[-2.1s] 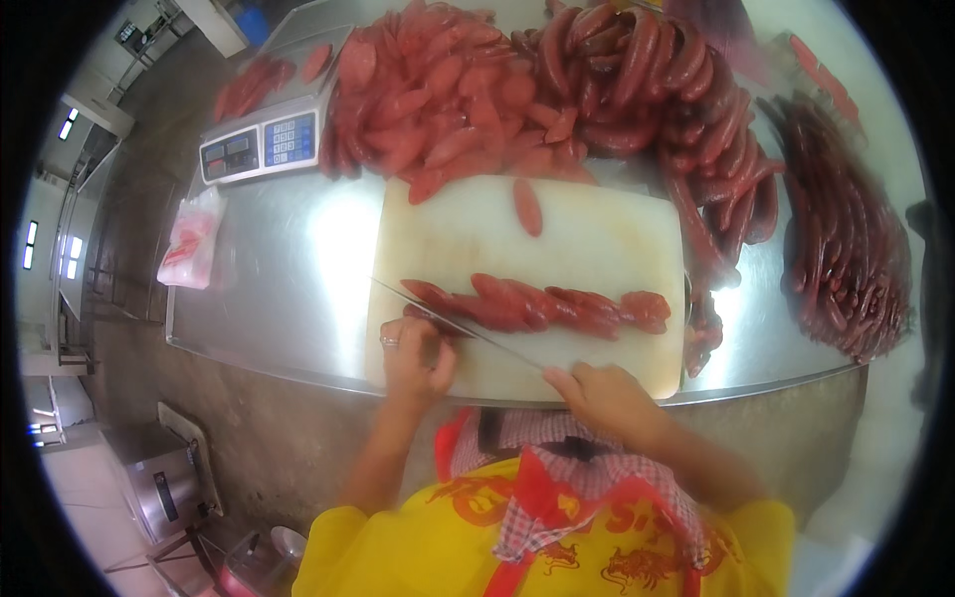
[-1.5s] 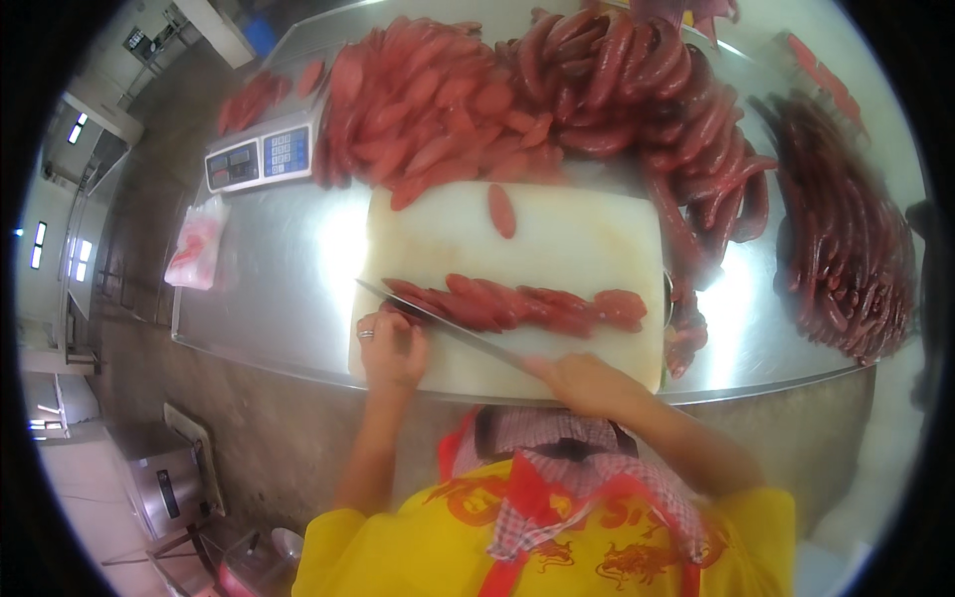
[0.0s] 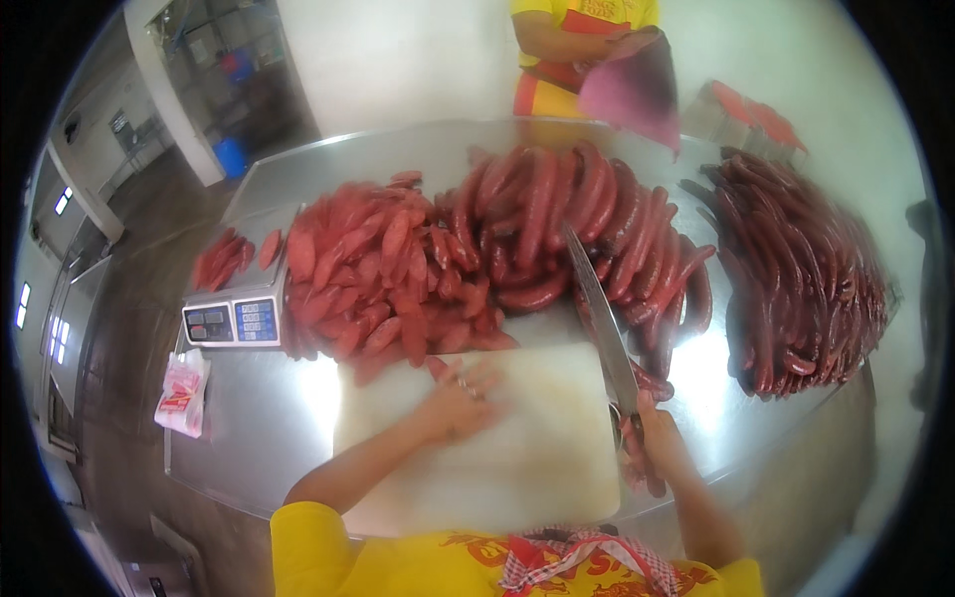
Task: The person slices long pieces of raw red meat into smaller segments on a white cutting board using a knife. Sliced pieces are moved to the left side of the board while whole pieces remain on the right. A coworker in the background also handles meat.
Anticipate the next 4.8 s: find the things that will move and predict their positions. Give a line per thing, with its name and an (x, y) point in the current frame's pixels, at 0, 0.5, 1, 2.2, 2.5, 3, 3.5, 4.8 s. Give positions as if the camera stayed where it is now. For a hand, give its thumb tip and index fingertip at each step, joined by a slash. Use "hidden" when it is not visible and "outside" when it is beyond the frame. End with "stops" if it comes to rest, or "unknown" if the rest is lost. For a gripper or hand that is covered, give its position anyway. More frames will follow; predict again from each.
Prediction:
long kitchen knife: (607, 336) (619, 362) (627, 355) (549, 460) (569, 460) (587, 487) (624, 493) (585, 495)
long red sausage: hidden (466, 187) (383, 290) (469, 456) (470, 455) (479, 470) stops
left hand: (488, 418)/(511, 393) (468, 212)/(454, 204) (396, 292)/(400, 279) (525, 464)/(509, 438) (529, 464)/(509, 441) (539, 474)/(520, 446) (533, 473)/(521, 443) (544, 483)/(540, 473)
right hand: (646, 389)/(631, 434) (652, 424)/(630, 464) (661, 438)/(633, 474) (585, 500)/(606, 501) (600, 507)/(618, 511) (612, 554)/(598, 577) (642, 544)/(620, 574) (659, 527)/(676, 530)

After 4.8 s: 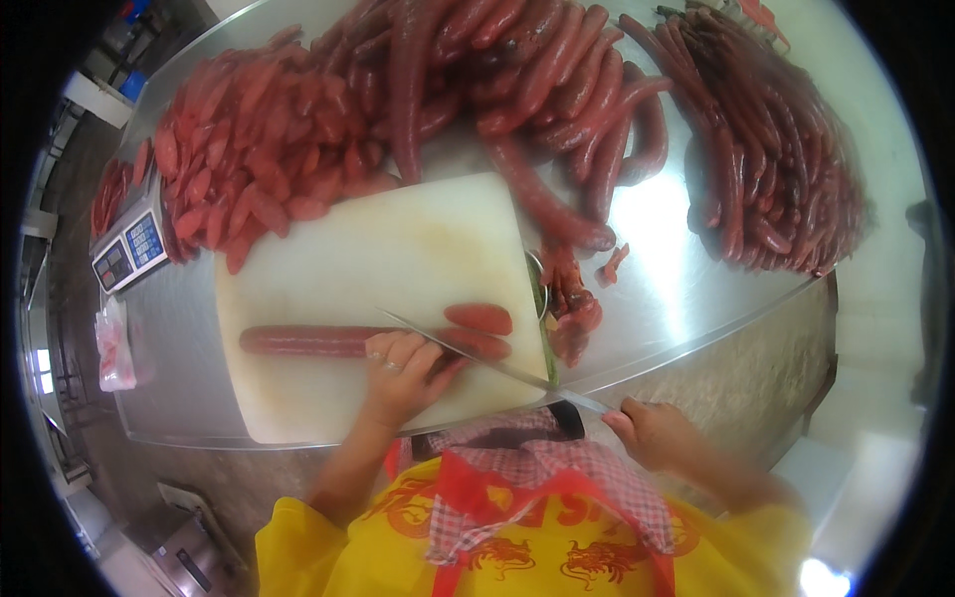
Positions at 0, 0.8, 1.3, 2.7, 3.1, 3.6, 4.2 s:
long kitchen knife: (510, 372) (400, 321) (392, 322) (424, 377) (355, 349) (323, 341) (308, 342)
long red sausage: (367, 342) (343, 342) (327, 341) (297, 347) (290, 346) (284, 348) (274, 345)
left hand: (454, 359)/(442, 348) (437, 363)/(425, 357) (424, 362)/(412, 355) (363, 366)/(349, 357) (343, 364)/(332, 356) (328, 364)/(315, 359) (309, 363)/(296, 357)
right hand: (602, 420)/(626, 421) (479, 358)/(512, 362) (470, 364)/(505, 370) (503, 417)/(530, 418) (436, 390)/(473, 396) (386, 379)/(427, 379) (367, 377)/(414, 385)

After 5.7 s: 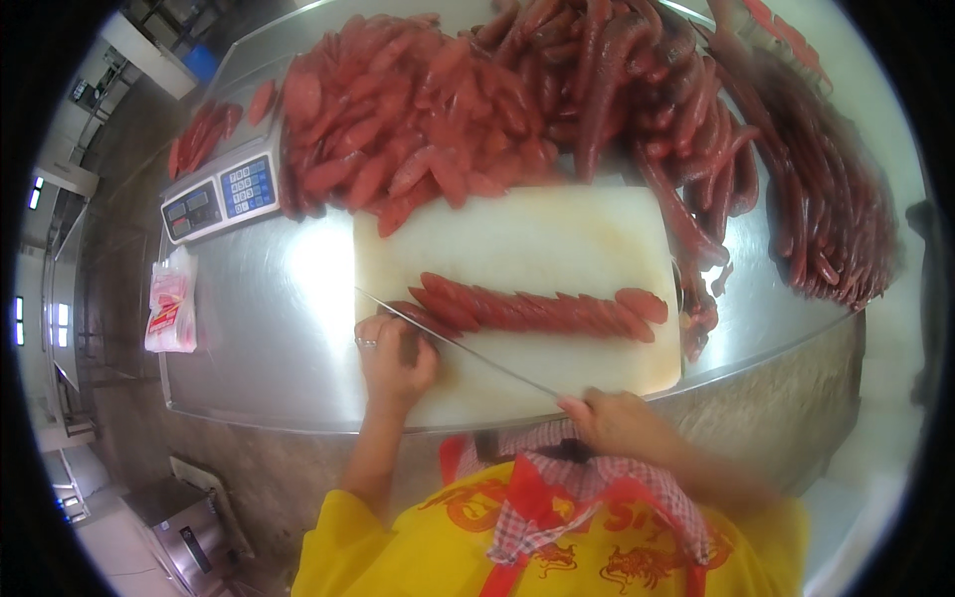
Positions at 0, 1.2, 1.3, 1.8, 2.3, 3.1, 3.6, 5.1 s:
long kitchen knife: (480, 357) (631, 348) (629, 328) (613, 118) (691, 209) (708, 236) (621, 348) (656, 341)
batch of red sausage slices: (530, 313) (546, 291) (539, 267) hidden hidden hidden hidden hidden
red sausage with dark tip: hidden hidden hidden hidden hidden (583, 313) (559, 335) (568, 337)
left hand: (418, 337)/(411, 326) (598, 309)/(542, 273) (584, 277)/(528, 244) (530, 163)/(507, 110) (547, 154)/(537, 131) (601, 340)/(565, 296) (587, 342)/(580, 310) (607, 339)/(604, 292)
right hand: (554, 404)/(585, 411) (676, 359)/(677, 408) (667, 332)/(675, 385) (668, 171)/(654, 233) (724, 292)/(692, 334) (740, 349)/(711, 366) (661, 421)/(670, 418) (696, 416)/(677, 440)

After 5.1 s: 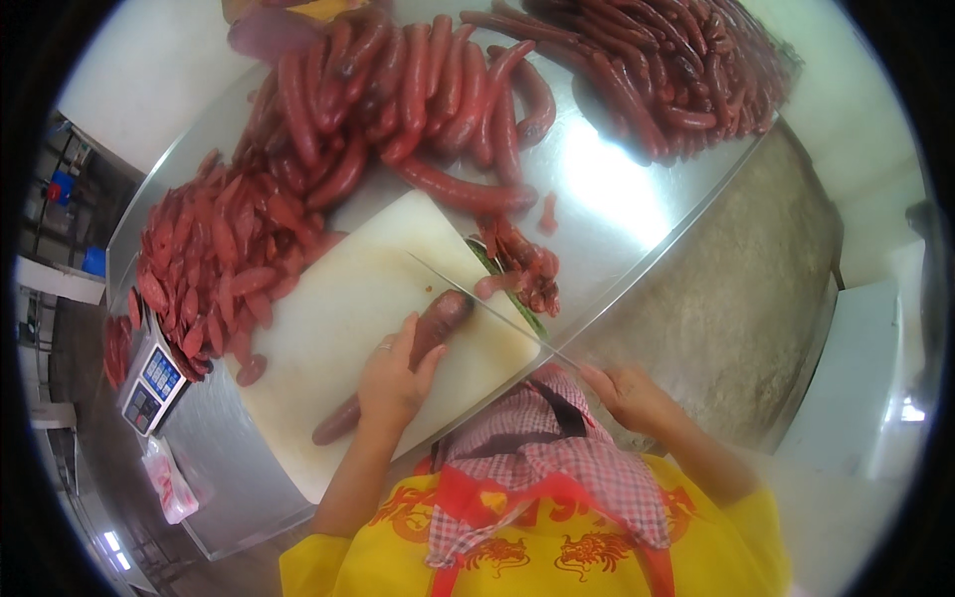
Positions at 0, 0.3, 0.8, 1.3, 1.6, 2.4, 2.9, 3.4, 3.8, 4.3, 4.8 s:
long kitchen knife: (504, 319) (522, 338) (522, 374) (474, 314) (486, 306) (524, 278) (494, 340) (418, 355) (436, 362) (477, 371) (452, 376)
red sausage with dark tip: (400, 370) (396, 368) (408, 352) (415, 349) (414, 356) (383, 394) (380, 398) (377, 401) (375, 402) (365, 410) (343, 418)
left hand: (442, 350)/(413, 313) (438, 342)/(406, 305) (435, 336)/(414, 309) (450, 333)/(414, 304) (451, 339)/(415, 310) (433, 386)/(402, 351) (440, 383)/(430, 372) (441, 388)/(430, 379) (442, 386)/(429, 375) (435, 394)/(418, 385) (413, 398)/(400, 391)
right hand: (586, 369)/(597, 394) (596, 404)/(614, 415) (586, 433)/(606, 434) (529, 374)/(545, 389) (539, 360)/(545, 405) (588, 331)/(596, 368) (586, 316)/(613, 304) (498, 331)/(532, 324) (521, 345)/(548, 334) (569, 358)/(600, 342) (562, 359)/(562, 349)

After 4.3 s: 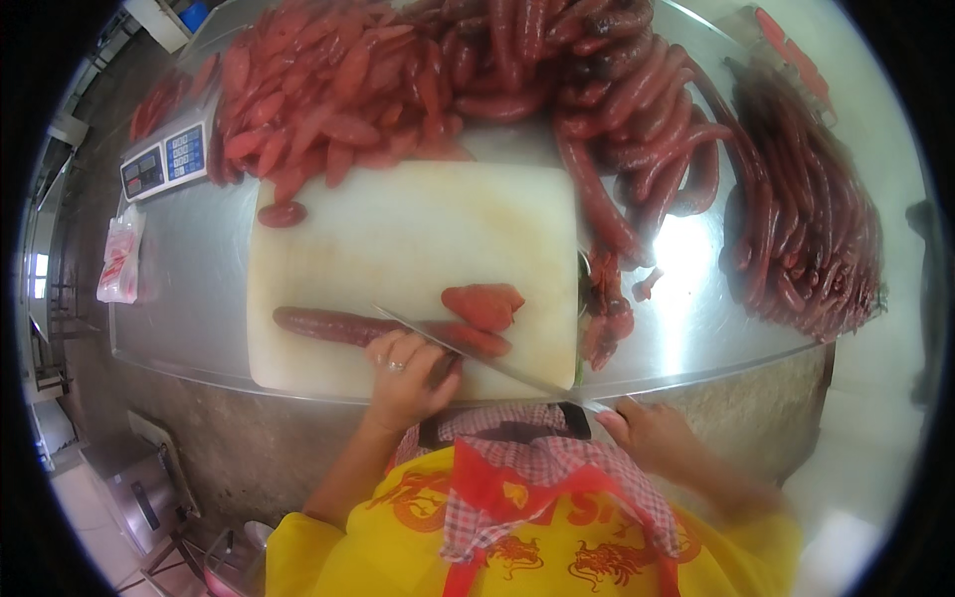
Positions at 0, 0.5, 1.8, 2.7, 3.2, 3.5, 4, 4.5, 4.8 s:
long kitchen knife: (500, 367) (479, 358) (471, 368) (357, 320) (368, 336) (390, 362) (351, 335) (317, 318) (390, 377)
red sausage with dark tip: (376, 333) (349, 327) (332, 323) (325, 323) (316, 322) (303, 325) stops
left hand: (451, 362)/(447, 347) (429, 352)/(426, 341) (395, 353)/(387, 339) (368, 348)/(363, 341) (350, 346)/(341, 332) (334, 343)/(326, 330) (328, 342)/(316, 329) (321, 343)/(313, 334) (317, 340)/(306, 323)
right hand: (590, 416)/(615, 418) (586, 414)/(588, 404) (556, 421)/(585, 427) (436, 371)/(468, 380) (437, 390)/(474, 397) (471, 423)/(507, 429) (425, 386)/(463, 402) (380, 368)/(416, 378) (466, 442)/(500, 451)

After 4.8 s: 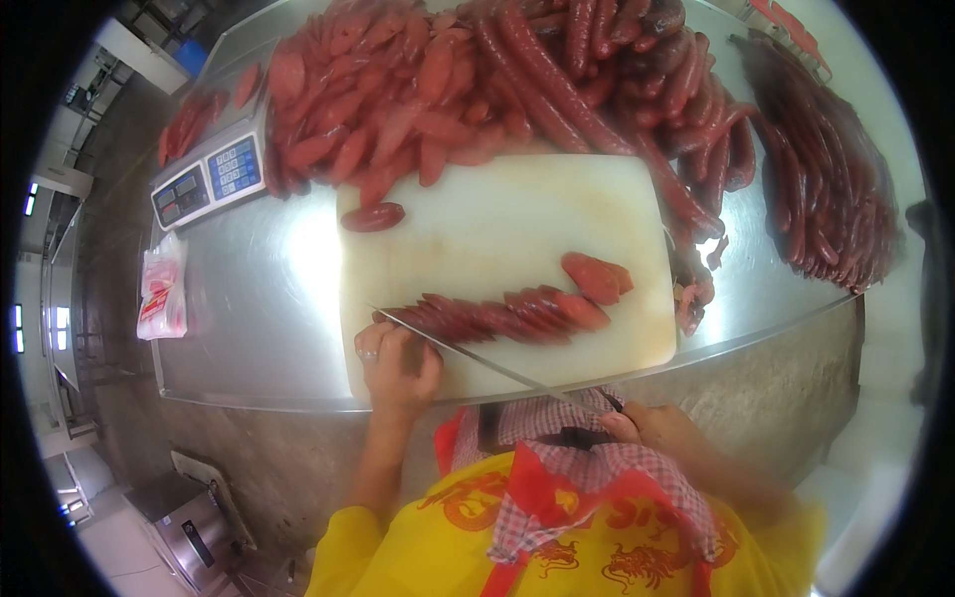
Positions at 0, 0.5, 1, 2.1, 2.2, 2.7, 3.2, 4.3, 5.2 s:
long kitchen knife: (507, 372) (441, 339) (629, 293) (541, 84) (606, 105) (694, 196) (695, 195) (616, 328) (623, 292)
batch of red sausage slices: (507, 315) (507, 315) (517, 316) (360, 6) hidden hidden hidden hidden hidden
long red sausage: (555, 87) (555, 87) (555, 87) (555, 87) (555, 87) (555, 87) (547, 84) (556, 322) (556, 309)
left hand: (423, 346)/(414, 328) (421, 346)/(416, 339) (413, 280)/(412, 267) (408, 22)/(350, 12) (487, 108)/(455, 82) (552, 168)/(554, 154) (556, 69)/(513, 66) (590, 328)/(564, 286) (589, 322)/(561, 281)
right hand: (600, 418)/(619, 426) (496, 373)/(531, 382) (688, 341)/(679, 394) (592, 105)/(601, 182) (656, 150)/(650, 218) (728, 275)/(691, 320) (726, 277)/(687, 320) (659, 399)/(664, 404) (653, 361)/(636, 381)

